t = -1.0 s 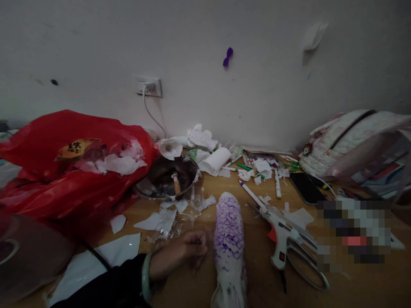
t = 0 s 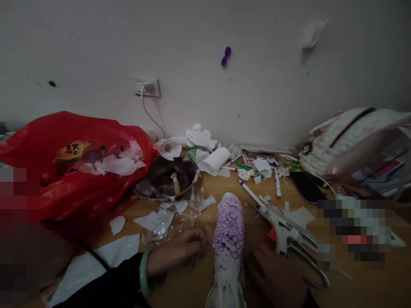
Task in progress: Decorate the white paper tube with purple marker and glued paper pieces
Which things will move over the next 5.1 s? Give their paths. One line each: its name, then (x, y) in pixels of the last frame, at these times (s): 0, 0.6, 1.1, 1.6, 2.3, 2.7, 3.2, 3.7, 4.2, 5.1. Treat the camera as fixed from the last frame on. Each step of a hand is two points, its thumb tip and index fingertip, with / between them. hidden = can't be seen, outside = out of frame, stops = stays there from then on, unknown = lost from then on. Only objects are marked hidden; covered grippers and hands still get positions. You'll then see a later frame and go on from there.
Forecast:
left hand: (208, 246)/(202, 249) (205, 248)/(202, 250) (212, 239)/(201, 247) (209, 236)/(199, 243) (210, 240)/(201, 246) stops
right hand: (254, 259)/(252, 263) (251, 257)/(248, 245) (251, 242)/(246, 242) stops

